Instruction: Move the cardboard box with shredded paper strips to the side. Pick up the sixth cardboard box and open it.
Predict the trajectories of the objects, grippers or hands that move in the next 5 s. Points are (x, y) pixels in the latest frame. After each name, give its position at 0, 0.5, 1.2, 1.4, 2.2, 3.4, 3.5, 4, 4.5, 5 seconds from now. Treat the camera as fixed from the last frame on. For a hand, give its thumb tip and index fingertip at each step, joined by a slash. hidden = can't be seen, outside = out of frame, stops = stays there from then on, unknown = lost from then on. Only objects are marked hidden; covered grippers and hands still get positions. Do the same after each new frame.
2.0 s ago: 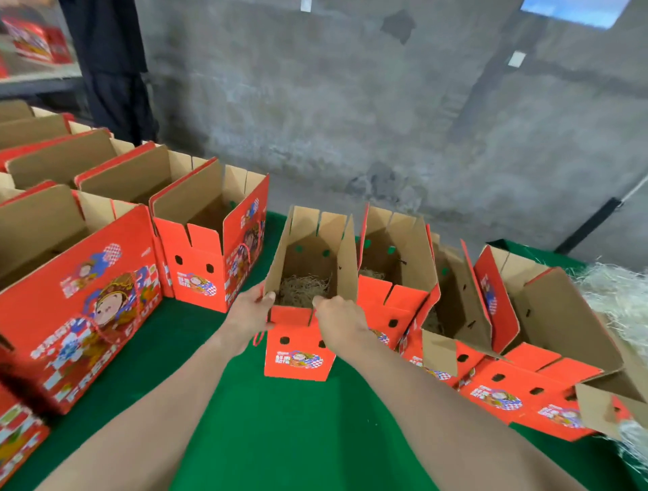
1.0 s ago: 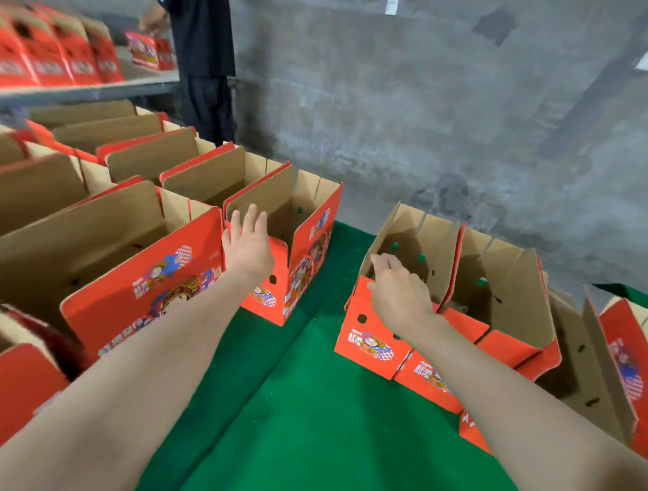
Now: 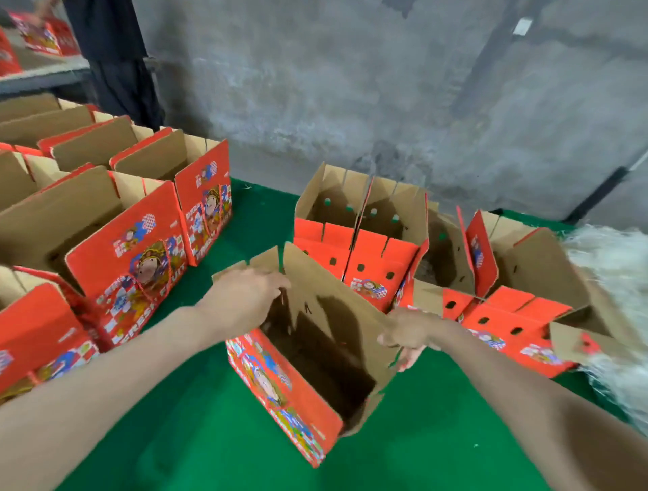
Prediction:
red cardboard gift box: (309, 354) outside outside outside outside outside outside outside outside outside
left hand: (278, 281)/(296, 274) (439, 473)/(435, 451) outside outside outside outside unknown
right hand: (383, 341)/(390, 344) (562, 458)/(548, 443) outside outside (597, 459)/(624, 486) outside outside outside outside outside

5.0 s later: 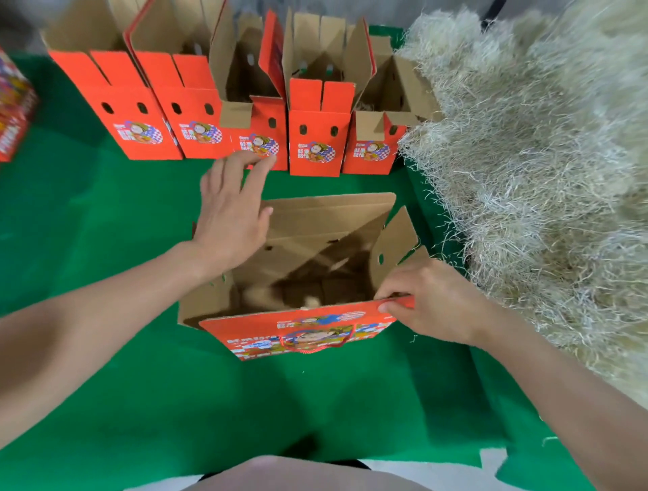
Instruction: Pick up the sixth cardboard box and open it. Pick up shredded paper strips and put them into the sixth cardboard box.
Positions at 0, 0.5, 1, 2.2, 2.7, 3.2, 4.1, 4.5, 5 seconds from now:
red cardboard gift box: (307, 281) (316, 293) (322, 301) (439, 256) hidden hidden hidden hidden hidden
bunch of shredded paper strips: hidden hidden hidden (600, 101) (603, 96) (552, 115) (586, 90) (581, 84) (572, 71)
left hand: (264, 208)/(267, 163) (288, 213)/(294, 220) (294, 217)/(299, 216) (622, 105)/(586, 127) (554, 114)/(557, 115) (513, 126)/(518, 120) (584, 54)/(535, 84) (606, 145)/(529, 68) (610, 56)/(565, 58)
right hand: (378, 308)/(377, 306) (373, 272)/(366, 248) (369, 242)/(364, 230) (611, 113)/(605, 90) (622, 132)/outside (616, 133)/(630, 56) outside outside/(644, 47) outside

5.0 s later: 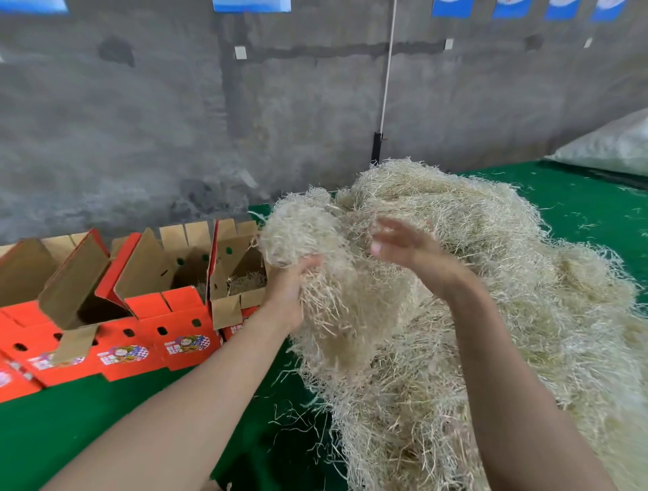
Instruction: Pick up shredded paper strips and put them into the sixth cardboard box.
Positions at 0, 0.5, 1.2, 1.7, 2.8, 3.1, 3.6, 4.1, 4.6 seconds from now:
bunch of shredded paper strips: (322, 265) (313, 234) (326, 236) (344, 234) (303, 184) (317, 192) (305, 233) (276, 215) (325, 318)
left hand: (333, 257)/(323, 251) (312, 222)/(315, 221) (332, 240)/(331, 229) (329, 207)/(347, 216) (297, 162)/(313, 172) (315, 175)/(333, 183) (296, 201)/(322, 213) (249, 182)/(282, 191) (327, 327)/(327, 309)
right hand: (363, 248)/(369, 217) (374, 300)/(393, 281) (385, 273)/(377, 244) (373, 280)/(375, 266) (402, 319)/(404, 300) (363, 264)/(376, 204) (394, 293)/(396, 278) (384, 304)/(382, 224) (351, 252)/(338, 251)

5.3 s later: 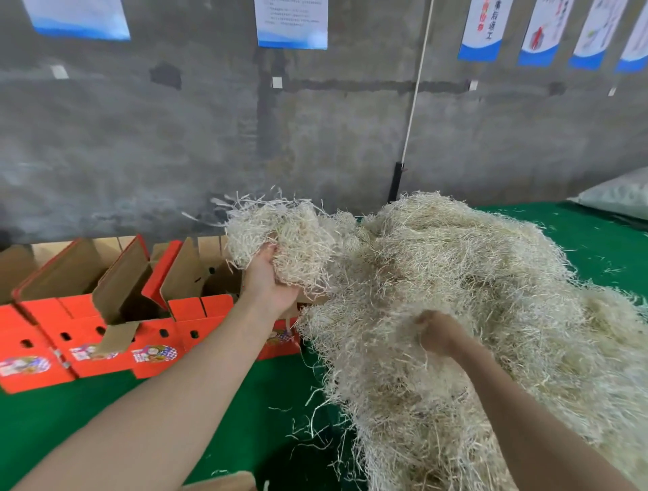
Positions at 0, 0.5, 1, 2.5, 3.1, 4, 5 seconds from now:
bunch of shredded paper strips: (283, 241) (182, 309) outside outside outside outside outside
left hand: (278, 245)/(296, 239) (177, 303)/(193, 321) outside outside outside outside outside
right hand: (425, 336)/(414, 322) (254, 310)/(249, 298) outside outside outside outside outside

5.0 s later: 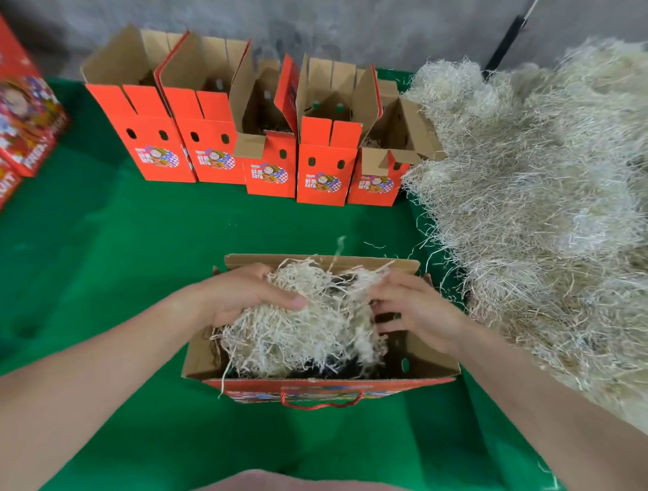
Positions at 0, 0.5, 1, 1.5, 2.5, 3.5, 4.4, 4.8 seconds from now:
bunch of shredded paper strips: (304, 322) (315, 325) (333, 321) (329, 320) (328, 322) (331, 318) (322, 322) (315, 321)
left hand: (306, 310)/(279, 272) (343, 290)/(310, 273) (322, 321)/(293, 288) (314, 318)/(292, 297) (269, 332)/(271, 318) (294, 326)/(277, 283) (302, 340)/(284, 304) (311, 322)/(292, 300)
right hand: (360, 289)/(360, 289) (340, 325)/(338, 281) (342, 339)/(337, 305) (363, 335)/(357, 314) (353, 338)/(355, 301) (349, 337)/(359, 319) (325, 345)/(325, 320) (337, 313)/(345, 300)

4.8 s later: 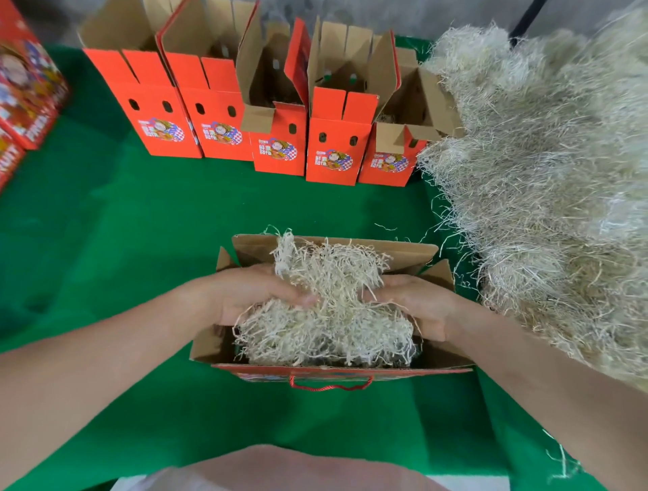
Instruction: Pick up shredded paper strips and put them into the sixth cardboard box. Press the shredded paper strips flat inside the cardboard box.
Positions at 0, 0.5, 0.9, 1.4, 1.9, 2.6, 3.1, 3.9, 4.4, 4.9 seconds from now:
bunch of shredded paper strips: (326, 306) (324, 306) (331, 307) (324, 320) (325, 336) (330, 333) (328, 334) (321, 340) (313, 340) (317, 344)
left hand: (323, 308)/(302, 283) (308, 311)/(284, 278) (307, 307)/(313, 302) (313, 315)/(281, 280) (271, 315)/(274, 321) (273, 321)/(316, 291) (282, 319)/(287, 317) (278, 332)/(290, 333) (261, 338)/(267, 325) (259, 356)/(269, 349)
right hand: (350, 299)/(357, 284) (358, 326)/(355, 308) (344, 334)/(341, 306) (362, 324)/(365, 300) (348, 328)/(351, 335) (357, 320)/(343, 295) (363, 314)/(350, 306) (351, 330)/(340, 328) (340, 359)/(314, 344) (339, 342)/(316, 333)

